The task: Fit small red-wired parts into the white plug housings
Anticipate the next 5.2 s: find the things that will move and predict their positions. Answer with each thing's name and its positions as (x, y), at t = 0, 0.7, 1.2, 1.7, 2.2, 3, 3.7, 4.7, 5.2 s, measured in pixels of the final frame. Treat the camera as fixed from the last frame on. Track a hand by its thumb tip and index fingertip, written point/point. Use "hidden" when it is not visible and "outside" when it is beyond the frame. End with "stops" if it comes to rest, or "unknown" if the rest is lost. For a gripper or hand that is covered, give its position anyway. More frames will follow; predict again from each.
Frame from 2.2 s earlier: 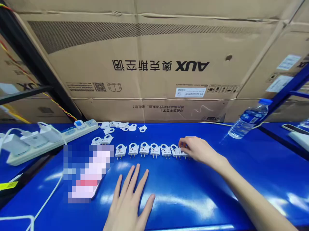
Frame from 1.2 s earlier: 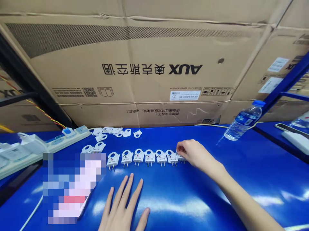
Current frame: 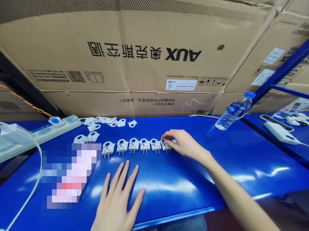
right hand: (166, 141)/(161, 141) (164, 149)/(163, 151) (155, 143)/(153, 144) (154, 141)/(153, 143) (157, 150)/(155, 152) (143, 143)/(141, 145) (154, 160)/(153, 160) (152, 146)/(151, 145) (150, 142)/(148, 140)

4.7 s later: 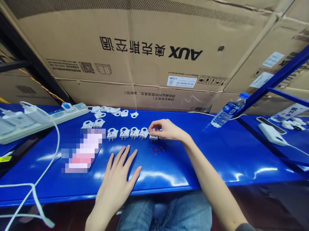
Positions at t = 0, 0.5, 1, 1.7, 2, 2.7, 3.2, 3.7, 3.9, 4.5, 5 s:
right hand: (150, 133)/(149, 133) (149, 130)/(147, 129) (146, 135)/(145, 133) (135, 129)/(133, 130) (138, 129)/(136, 130) (132, 129)/(130, 130) (126, 129)/(124, 130) unknown

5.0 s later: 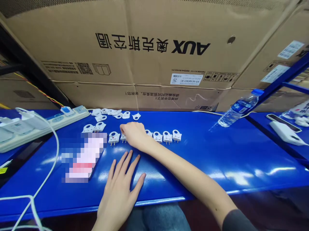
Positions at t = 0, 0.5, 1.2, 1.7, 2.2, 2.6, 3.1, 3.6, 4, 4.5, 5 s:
bunch of small red-wired parts: (160, 155) (160, 155) (160, 155) (160, 155) (160, 155) (160, 155) (160, 153) (153, 150) (153, 149) (150, 147) (149, 145)
right hand: (128, 133)/(123, 133) (149, 142)/(146, 143) (116, 131)/(114, 132) (112, 134)/(111, 136) (115, 131)/(112, 132) (156, 145)/(153, 146) (166, 157)/(169, 150) (158, 153)/(154, 148) (153, 163)/(148, 155) (148, 167)/(145, 153) (151, 170)/(151, 152)

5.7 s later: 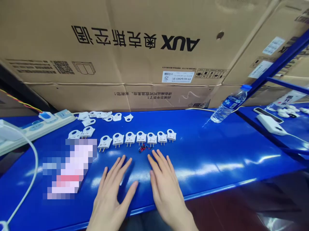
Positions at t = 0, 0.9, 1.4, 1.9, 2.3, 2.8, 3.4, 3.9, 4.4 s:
white plug housing: (171, 135) (171, 135) (171, 135) (171, 137) (164, 158) (142, 167) stops
left hand: (133, 180)/(131, 160) (131, 173)/(130, 154) (137, 178)/(134, 158) (137, 178)/(133, 158) (137, 178)/(133, 159) stops
right hand: (151, 173)/(147, 154) (168, 162)/(164, 145) (155, 171)/(151, 154) (174, 153)/(171, 140) (168, 168)/(164, 166) (156, 156)/(151, 147) (154, 156)/(149, 144) (154, 158)/(149, 148) (154, 159)/(151, 161)

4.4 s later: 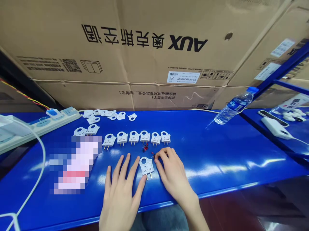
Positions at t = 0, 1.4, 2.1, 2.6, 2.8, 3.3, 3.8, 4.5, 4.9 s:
white plug housing: (146, 166) (148, 168) (151, 169) (152, 169) (151, 168) (151, 169) (152, 167) (177, 141) (177, 137)
small red-wired part: (155, 158) (151, 166) (152, 164) (152, 165) (152, 165) (152, 165) (151, 167) (177, 141) (177, 140)
left hand: (142, 176)/(139, 157) (142, 175)/(146, 164) (144, 176)/(147, 166) (146, 176)/(148, 165) (146, 176)/(148, 164) (146, 176)/(147, 166) stops
right hand: (159, 158)/(155, 160) (154, 167)/(150, 159) (154, 164)/(149, 156) (157, 161)/(151, 158) (156, 162)/(150, 160) (155, 164)/(150, 162) (151, 173)/(153, 171) (179, 143)/(180, 145) (176, 139)/(174, 134)

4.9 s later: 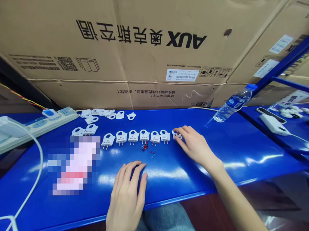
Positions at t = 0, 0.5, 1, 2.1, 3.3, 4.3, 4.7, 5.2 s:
white plug housing: (165, 135) (162, 163) (155, 169) (153, 168) (152, 167) (155, 167) stops
small red-wired part: (153, 154) (153, 154) (154, 156) (156, 153) (163, 158) (158, 159) (155, 163) (154, 165)
left hand: (144, 176)/(146, 165) (147, 176)/(146, 165) (150, 178)/(146, 165) (149, 177)/(148, 166) (149, 177)/(145, 170) (150, 178)/(147, 172) stops
right hand: (175, 137)/(173, 133) (162, 169)/(165, 168) (160, 157)/(152, 151) (161, 159)/(155, 150) (165, 157)/(162, 159) (162, 159)/(157, 160) (156, 164)/(154, 167) (157, 164)/(155, 168)

